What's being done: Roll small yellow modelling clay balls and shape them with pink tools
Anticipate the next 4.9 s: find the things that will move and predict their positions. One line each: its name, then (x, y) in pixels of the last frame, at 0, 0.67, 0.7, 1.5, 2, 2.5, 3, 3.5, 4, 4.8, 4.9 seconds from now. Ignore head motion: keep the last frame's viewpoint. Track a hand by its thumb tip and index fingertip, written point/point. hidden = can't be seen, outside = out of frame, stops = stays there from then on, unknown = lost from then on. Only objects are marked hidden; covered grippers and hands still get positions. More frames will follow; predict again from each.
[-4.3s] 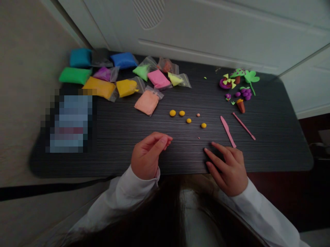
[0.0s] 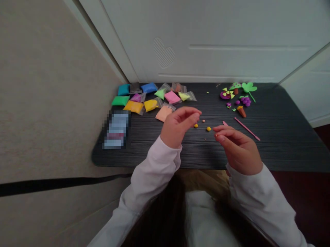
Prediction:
tiny peach clay piece: (216, 135) (206, 143) (206, 143) (204, 136) (216, 135) (212, 146) hidden hidden hidden (213, 145) (213, 145)
left hand: (196, 114)/(198, 114) (201, 142)/(206, 139) (201, 142)/(205, 139) (199, 137)/(204, 134) (192, 133)/(196, 128) (179, 130)/(179, 129) stops
right hand: (218, 138)/(216, 138) (209, 150)/(208, 142) (208, 150)/(208, 142) (206, 144)/(206, 136) (218, 141)/(217, 136) (214, 147)/(213, 144) (217, 157)/(212, 144) (215, 160)/(213, 145) (216, 160)/(215, 143) (217, 157)/(217, 142) (219, 156)/(218, 143)

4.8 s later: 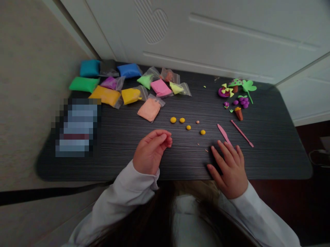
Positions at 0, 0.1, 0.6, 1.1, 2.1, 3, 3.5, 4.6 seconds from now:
tiny peach clay piece: (206, 151) (206, 151) (209, 148) (208, 148) (208, 149) (198, 169) (198, 168) (195, 163)
left hand: (167, 135)/(169, 134) (167, 135)/(169, 134) (168, 136)/(169, 134) (168, 136)/(169, 135) (171, 138)/(173, 137) (196, 164)/(202, 171) (198, 165)/(202, 169) (194, 163)/(197, 162)
right hand: (210, 165)/(211, 149) (212, 164)/(212, 150) (214, 162)/(212, 150) (211, 152)/(211, 149) (211, 152)/(211, 150) (204, 174)/(203, 172) (203, 171)/(202, 170) (200, 171)/(199, 165)

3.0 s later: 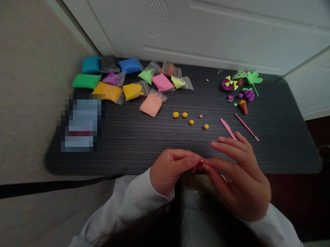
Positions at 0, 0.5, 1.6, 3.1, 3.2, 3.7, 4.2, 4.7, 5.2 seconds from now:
tiny peach clay piece: (202, 161) (202, 161) (199, 155) (199, 154) (199, 154) (203, 158) (203, 163) (202, 165) (204, 160)
left hand: (200, 157)/(206, 163) (202, 158)/(206, 162) (198, 156)/(201, 155) (200, 155)/(199, 151) (200, 156)/(199, 152) (200, 164)/(204, 158) (200, 168)/(203, 162) (200, 168)/(204, 162) (199, 164)/(201, 160)
right hand: (208, 167)/(207, 165) (208, 164)/(206, 162) (205, 164)/(203, 157) (204, 161)/(201, 155) (205, 160)/(202, 155) (206, 164)/(206, 158) (206, 168)/(205, 163) (205, 170)/(204, 164) (207, 164)/(207, 159)

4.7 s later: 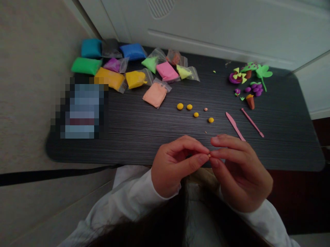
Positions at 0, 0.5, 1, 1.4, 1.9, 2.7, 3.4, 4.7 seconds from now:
yellow clay ball: (211, 120) (211, 120) (211, 120) (211, 120) (211, 120) (211, 120) (205, 102) (194, 135)
tiny peach clay piece: (209, 156) (211, 152) (215, 120) (212, 121) (212, 120) (211, 121) (211, 121) (205, 149)
left hand: (207, 159)/(211, 153) (205, 155)/(209, 151) (193, 128)/(195, 126) (189, 129)/(194, 126) (189, 132)/(194, 128) (189, 131)/(194, 127) (189, 131)/(194, 127) (199, 151)/(201, 140)
right hand: (211, 161)/(212, 155) (213, 156)/(215, 150) (219, 123)/(217, 121) (215, 123)/(213, 120) (214, 125)/(213, 120) (213, 125)/(212, 119) (212, 126)/(212, 118) (212, 159)/(209, 151)

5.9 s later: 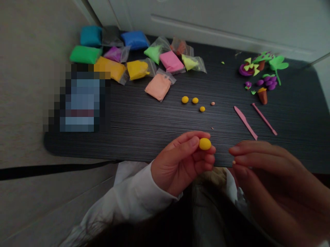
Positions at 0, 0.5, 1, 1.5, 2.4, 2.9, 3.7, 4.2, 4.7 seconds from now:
yellow clay ball: (205, 144) (207, 146) (207, 148) (208, 149) (208, 148) (207, 146) (218, 167) (220, 171) (219, 168)
tiny peach clay piece: (234, 163) (228, 160) (214, 156) (214, 155) (212, 154) (210, 150) (228, 168) (231, 173) (229, 173)
left hand: (201, 140)/(207, 137) (202, 141)/(211, 137) (204, 140)/(210, 142) (206, 141)/(214, 143) (205, 142)/(213, 143) (200, 141)/(211, 140) (216, 173)/(218, 156) (216, 177)/(222, 159) (215, 169)/(220, 156)
right hand: (236, 171)/(237, 164) (231, 169)/(234, 162) (225, 163)/(216, 159) (219, 165)/(215, 157) (215, 165)/(215, 156) (213, 160)/(214, 152) (232, 183)/(232, 175) (228, 187)/(230, 178) (225, 180)/(226, 172)

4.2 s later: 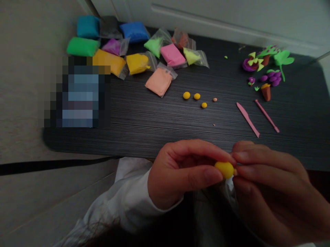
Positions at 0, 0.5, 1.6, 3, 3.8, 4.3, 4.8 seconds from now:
yellow clay ball: (224, 170) (223, 167) (216, 155) stops
tiny peach clay piece: (235, 172) (233, 172) (222, 160) (220, 158) stops
left hand: (220, 176)/(227, 158) (218, 168)/(224, 154) (216, 157)/(222, 145) (218, 152)/(225, 147) (217, 152)/(224, 148) (219, 151)/(221, 150) (219, 149)/(223, 150)
right hand: (230, 186)/(234, 177) (228, 179)/(230, 171) (222, 169)/(227, 159) (223, 165)/(223, 160) (225, 166)/(224, 158) (225, 166)/(221, 162) (225, 166)/(222, 161)

